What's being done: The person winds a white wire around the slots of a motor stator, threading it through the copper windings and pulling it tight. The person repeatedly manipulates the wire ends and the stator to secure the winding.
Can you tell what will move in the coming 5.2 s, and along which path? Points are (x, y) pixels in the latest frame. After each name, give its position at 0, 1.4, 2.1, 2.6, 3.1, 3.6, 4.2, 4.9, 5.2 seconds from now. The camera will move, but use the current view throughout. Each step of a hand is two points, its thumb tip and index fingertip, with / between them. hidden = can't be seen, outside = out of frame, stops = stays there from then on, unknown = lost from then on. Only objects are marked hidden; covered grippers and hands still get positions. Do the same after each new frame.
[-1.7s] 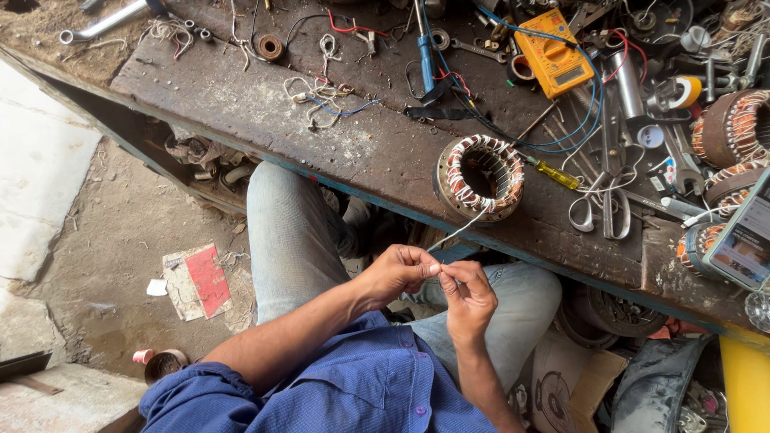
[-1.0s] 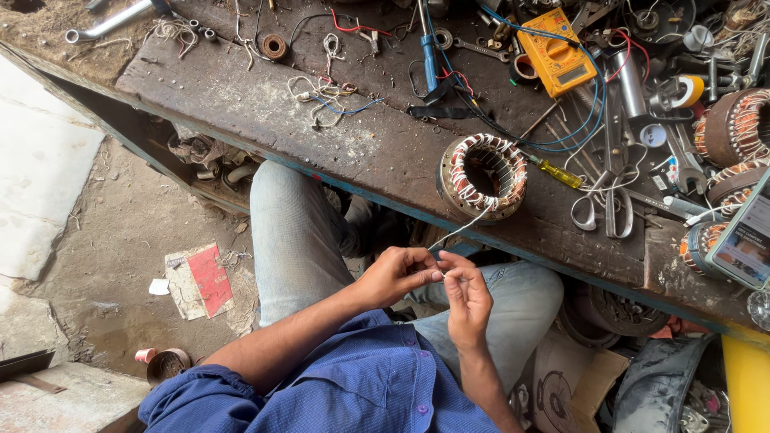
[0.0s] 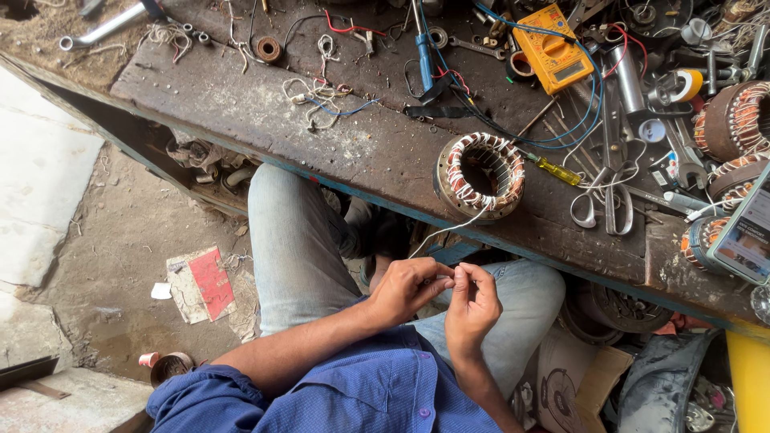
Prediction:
white binding wire: (438, 233) (477, 246) (482, 235) (474, 229) (475, 226) (466, 227) (487, 249) (473, 228) (483, 220)
left hand: (447, 282)/(448, 273) (475, 251)/(449, 246) (492, 258)/(481, 233) (488, 265)/(487, 263) (480, 253)/(478, 253) (478, 260)/(471, 249) (490, 253)/(483, 244) (490, 279)/(482, 269) (490, 268)/(475, 261)
right hand: (458, 270)/(461, 266) (538, 262)/(530, 258) (510, 251)/(514, 251) (496, 258)/(496, 255) (482, 265)/(477, 259) (502, 261)/(499, 260) (524, 263)/(522, 257) (505, 267)/(506, 253) (510, 260)/(512, 253)

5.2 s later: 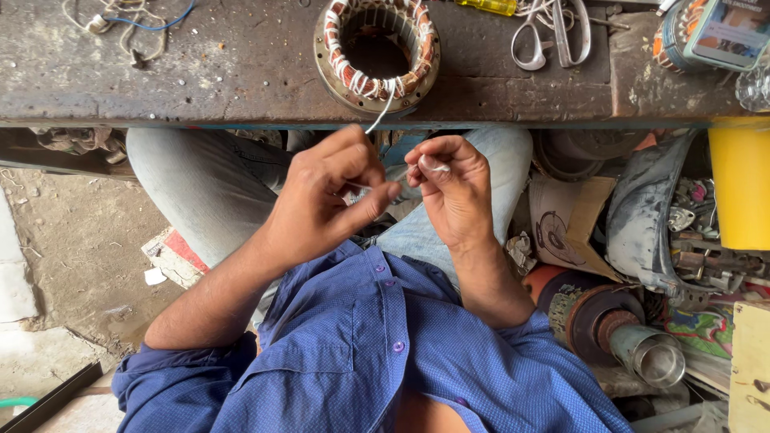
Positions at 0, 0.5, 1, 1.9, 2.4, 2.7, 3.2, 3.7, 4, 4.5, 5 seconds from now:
white binding wire: (372, 127) (378, 187) (356, 139) (359, 129) (382, 118) (382, 115) (379, 121) (415, 166) (406, 163) (387, 109) (413, 160)
thin copper wire needle: hidden hidden hidden hidden hidden hidden hidden (433, 191) (416, 183) hidden hidden
left hand: (393, 193)/(372, 190) (404, 196)/(392, 187) (390, 179)/(384, 172) (386, 173)/(391, 150) (395, 174)/(405, 146) (400, 171)/(408, 149) (395, 176)/(400, 165) (400, 151)/(400, 133) (395, 146)/(393, 134) (417, 174)/(415, 159) (415, 172)/(407, 159)
right hand: (428, 160)/(428, 150) (432, 163)/(435, 157) (424, 164)/(424, 159) (416, 176)/(419, 171) (401, 178)/(397, 161) (405, 179)/(399, 169) (429, 158)/(426, 152) (447, 185)/(448, 180) (429, 182)/(425, 176) (423, 178)/(418, 170) (421, 179)/(415, 173)

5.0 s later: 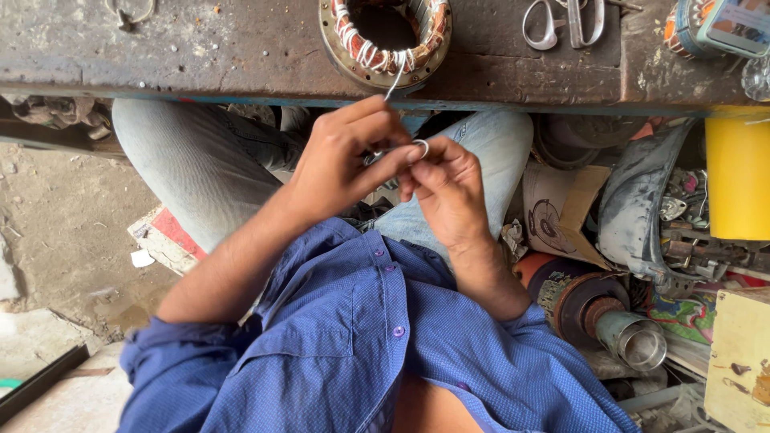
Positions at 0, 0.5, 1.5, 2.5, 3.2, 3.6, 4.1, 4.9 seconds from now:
white binding wire: (415, 144) (407, 142) (401, 151) (400, 151) (395, 143) (404, 152) (398, 148) (370, 133)
left hand: (419, 156)/(410, 142) (402, 171)/(402, 156) (397, 167)/(393, 159) (395, 157)/(394, 138) (378, 140)/(372, 131) (403, 169)/(400, 134) (391, 155)/(390, 142) (374, 174)/(373, 169)
right hand: (422, 164)/(416, 158) (422, 152)/(419, 149) (417, 156)/(423, 135) (405, 150)/(415, 145) (424, 148)/(433, 141) (412, 153)/(419, 149) (417, 154)/(425, 151) (401, 184)/(404, 182)

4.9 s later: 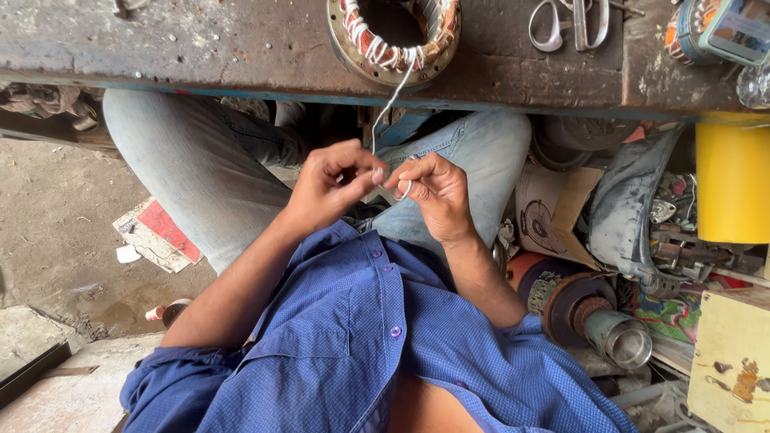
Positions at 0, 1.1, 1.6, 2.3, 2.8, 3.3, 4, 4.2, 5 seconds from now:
white binding wire: (375, 132) (386, 122) (380, 141) (436, 170) (393, 153) (404, 150) (400, 155) (401, 149) (407, 134)
thin copper wire needle: hidden hidden (427, 169) (520, 129) (452, 110) (450, 105) (441, 78) (434, 80) (439, 114)
motor stator with copper windings: (393, 30) (393, 30) (393, 30) (393, 30) (393, 30) (393, 30) (399, 9) (399, 12) (405, 7)
left hand: (377, 174)/(377, 169) (386, 188)/(390, 172) (378, 164)/(384, 155) (408, 102)/(407, 93) outside outside (411, 83)/(389, 44) (409, 82)/(389, 45) (420, 88)/(391, 39)
right hand: (404, 185)/(408, 183) (390, 177)/(393, 159) (429, 174)/(423, 169) (595, 178)/(586, 180) (499, 169)/(496, 163) (490, 163)/(483, 161) (490, 113)/(470, 116) (496, 94)/(475, 108) (511, 105)/(488, 102)

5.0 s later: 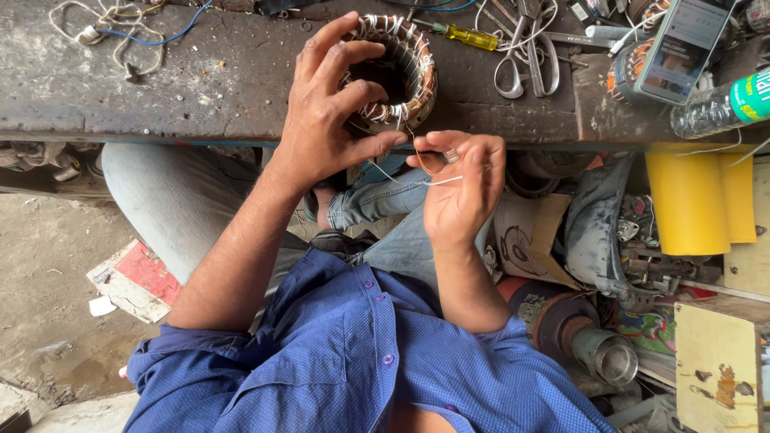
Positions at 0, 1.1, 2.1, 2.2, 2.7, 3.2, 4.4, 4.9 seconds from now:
white binding wire: (395, 180) (377, 194) (383, 169) (385, 164) (385, 146) stops
thin copper wire needle: (421, 161) (412, 141) (419, 144) (418, 142) (399, 78) (402, 71) hidden hidden
left hand: (403, 139)/(375, 101) (402, 83)/(394, 84) (386, 93)/(383, 84) (390, 86)/(387, 80) (348, 26)/(350, 32) (348, 17)/(352, 23) (174, 83)/(185, 116) (184, 114)/(193, 125)
right hand: (481, 151)/(462, 149) (455, 158)/(438, 152) (459, 127)/(448, 118) (456, 135)/(446, 122) (664, 125)/(690, 122) (649, 117)/(679, 107) unknown

